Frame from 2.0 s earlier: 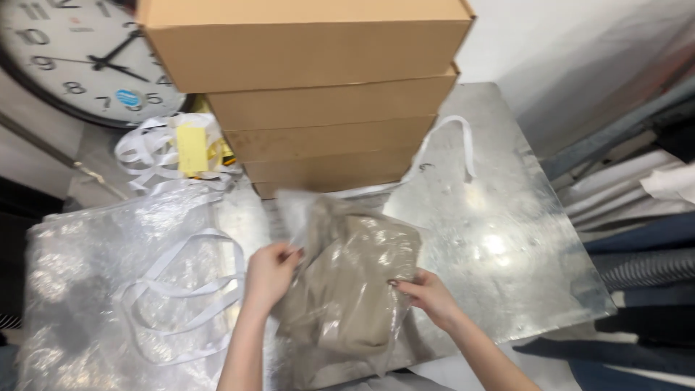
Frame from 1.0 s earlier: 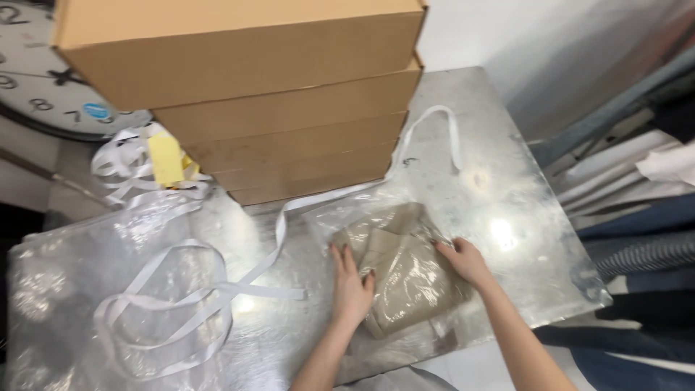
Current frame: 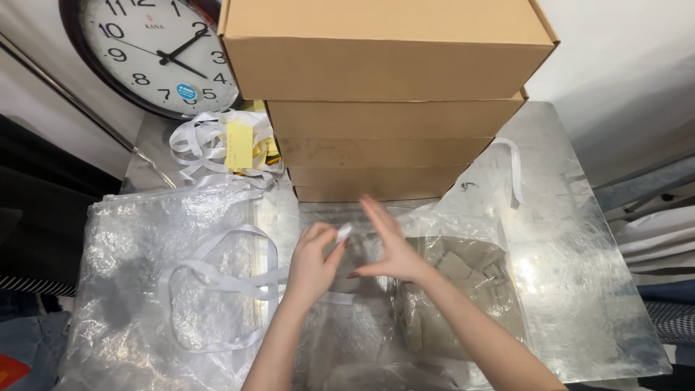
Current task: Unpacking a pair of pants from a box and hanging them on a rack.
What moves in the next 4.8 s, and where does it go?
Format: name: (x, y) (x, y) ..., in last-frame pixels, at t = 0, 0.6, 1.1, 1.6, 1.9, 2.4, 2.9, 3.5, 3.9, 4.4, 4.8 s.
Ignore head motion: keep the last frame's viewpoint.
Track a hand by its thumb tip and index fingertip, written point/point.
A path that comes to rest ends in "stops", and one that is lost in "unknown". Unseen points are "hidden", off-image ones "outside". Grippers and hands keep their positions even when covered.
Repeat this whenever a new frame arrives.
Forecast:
long white ribbon: (261, 277) (252, 229) (324, 219) (371, 215) (346, 232) (382, 205) (423, 211) (320, 239) (266, 237) (214, 126) (219, 133)
left hand: (341, 245)/(342, 244) (106, 224)/(107, 222) (375, 266)/(349, 209) (327, 236)/(324, 250) (354, 234)/(355, 238) (366, 273)/(338, 206) (317, 288)/(321, 291) (331, 267)/(309, 230) (278, 254)/(280, 255) (230, 130)/(210, 153) (358, 260)/(346, 256)
right hand: (352, 274)/(359, 203) (386, 236)/(380, 242) (333, 241)/(353, 253) (441, 205)/(438, 217) (391, 256)/(397, 184) (385, 194)/(394, 218) (406, 203)/(400, 210) (318, 242)/(318, 241) (284, 245)/(282, 243) (369, 223)/(359, 217) (526, 249)/(541, 246)

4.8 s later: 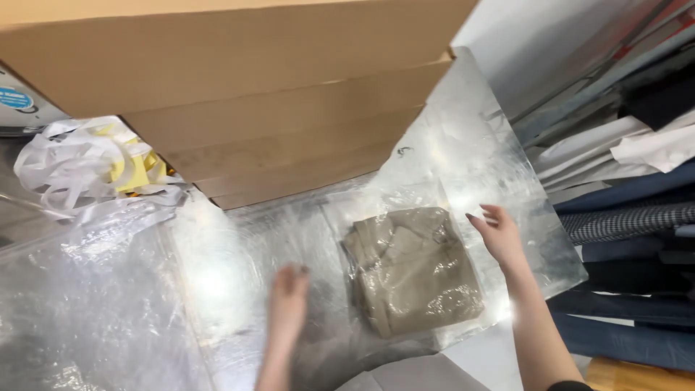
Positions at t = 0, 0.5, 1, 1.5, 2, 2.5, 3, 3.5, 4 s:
khaki pants: (413, 272) (434, 275) (447, 276) (496, 233) (475, 226) (508, 227) (482, 245) (487, 256) (488, 257)
clear plastic zip bag: (406, 266) (431, 269) (443, 266) (483, 218) (449, 254) (477, 248) (441, 267) (446, 274) (449, 275)
left hand: (304, 270)/(290, 265) (396, 281)/(370, 280) (403, 288)/(369, 287) (393, 279)/(378, 280) (402, 284)/(391, 284) (434, 240)/(410, 234) (355, 300)/(361, 294) (372, 312)/(380, 291) (376, 310)/(380, 295)
right hand: (469, 215)/(481, 207) (467, 264)/(472, 265) (471, 269)/(469, 256) (494, 237)/(495, 234) (468, 265)/(474, 246) (474, 252)/(472, 254) (411, 291)/(403, 290) (387, 327)/(393, 322) (392, 321)/(395, 321)

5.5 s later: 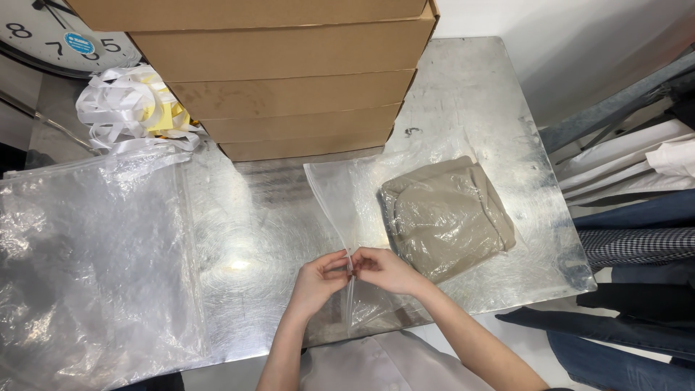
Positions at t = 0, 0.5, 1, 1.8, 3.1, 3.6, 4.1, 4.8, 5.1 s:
khaki pants: (447, 218) (446, 220) (447, 213) (437, 222) (285, 258) (273, 255) stops
clear plastic zip bag: (404, 228) (403, 229) (405, 219) (399, 217) (436, 224) (469, 216) (464, 217) (464, 228) (427, 222)
left hand: (351, 278)/(347, 252) (346, 277)/(345, 257) (327, 254)/(323, 240) (431, 217)/(401, 219) (252, 256)/(244, 255) (312, 223)/(280, 203) (390, 241)/(376, 221) (380, 236)/(382, 235) (384, 218)/(380, 222)
right hand: (360, 273)/(351, 271) (353, 273)/(351, 274) (378, 256)/(384, 262) (495, 195)/(493, 205) (555, 203)/(550, 201) (489, 191)/(527, 184) (460, 206)/(476, 189) (415, 195)/(423, 180) (444, 193)/(433, 187)

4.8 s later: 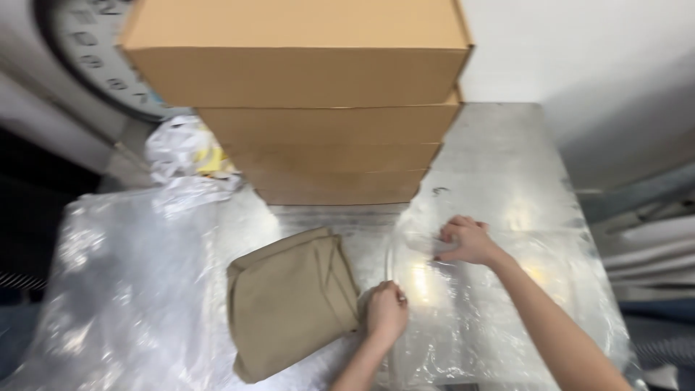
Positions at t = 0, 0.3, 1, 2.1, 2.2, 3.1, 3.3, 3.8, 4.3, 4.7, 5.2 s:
khaki pants: (291, 302) (291, 302) (291, 302) (291, 302) (291, 302) (350, 285) (366, 286) (373, 283) (373, 284) (364, 284) (395, 277)
clear plastic zip bag: (489, 304) (446, 297) (199, 293) (131, 301) (131, 300) (126, 292) stops
left hand: (398, 299)/(400, 298) (399, 289)/(395, 293) outside/(202, 381) (132, 332)/(93, 326) (132, 331)/(93, 328) (303, 349)/(307, 361) (291, 319)/(290, 328) (320, 309)/(320, 318) (321, 306)/(323, 309) (333, 286)/(321, 294) (348, 286)/(341, 276)
right hand: (438, 260)/(448, 245) (466, 268)/(455, 259) (193, 209)/(187, 211) (210, 248)/(209, 233) (251, 253)/(250, 238) (349, 248)/(353, 221) (331, 289)/(345, 253) (340, 328)/(346, 292) (370, 299)/(369, 286) (407, 292)/(402, 282) (459, 300)/(460, 297)

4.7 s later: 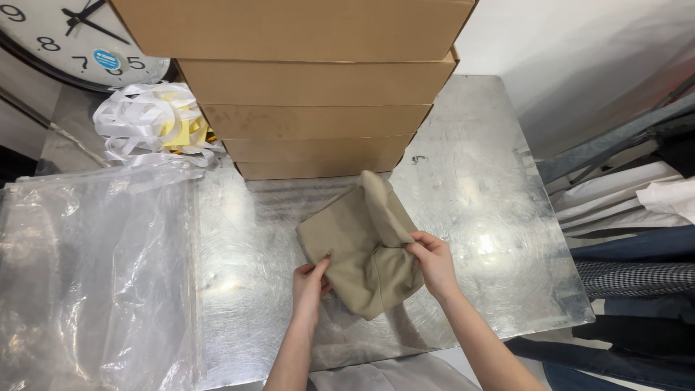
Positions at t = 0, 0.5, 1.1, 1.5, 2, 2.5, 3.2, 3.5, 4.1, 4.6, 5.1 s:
khaki pants: (361, 248) (388, 239) (374, 254) (382, 254) (397, 262) (436, 269) (419, 277) (431, 260) (416, 271) (408, 274) (349, 290)
left hand: (338, 248)/(322, 260) (354, 246)/(343, 238) (352, 275)/(352, 279) (349, 275)/(342, 273) (373, 232)/(352, 224) (353, 262)/(331, 273) (369, 237)/(352, 256) (342, 248)/(312, 267) (356, 220)/(332, 217) (361, 232)/(353, 229) (276, 282)/(273, 294)
right hand: (407, 247)/(402, 239) (454, 251)/(455, 248) (368, 265)/(376, 214) (377, 246)/(372, 216) (455, 228)/(451, 220) (543, 280)/(548, 271) (475, 217)/(476, 220) (549, 214)/(545, 215) (513, 241)/(539, 241) (498, 248)/(516, 249) (417, 243)/(425, 240)

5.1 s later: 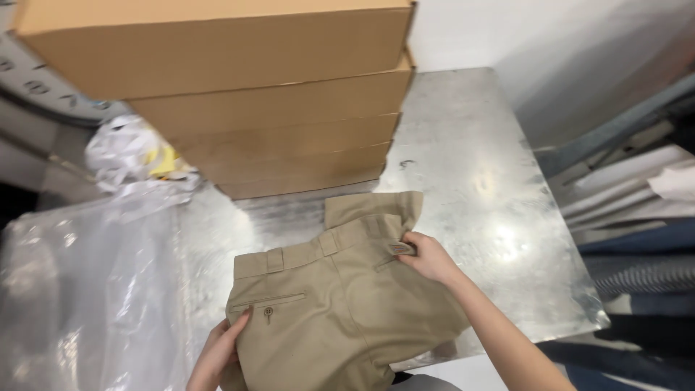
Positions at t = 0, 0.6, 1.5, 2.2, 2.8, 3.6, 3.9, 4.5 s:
khaki pants: (342, 304) (268, 314) (331, 313) (399, 274) (398, 270) (399, 263) (390, 260) (383, 258)
left hand: (250, 308)/(253, 319) (208, 390)/(214, 386) (359, 347)/(355, 319) (320, 307)/(298, 286) (243, 278)/(215, 287) (337, 245)/(319, 220) (315, 240)/(297, 218) (304, 226)/(288, 206)
right hand: (401, 257)/(409, 253) (252, 223)/(251, 218) (408, 272)/(405, 261) (559, 289)/(562, 288) (476, 216)/(498, 210) (388, 229)/(394, 201) (436, 202)/(452, 183) (400, 207)/(412, 183)

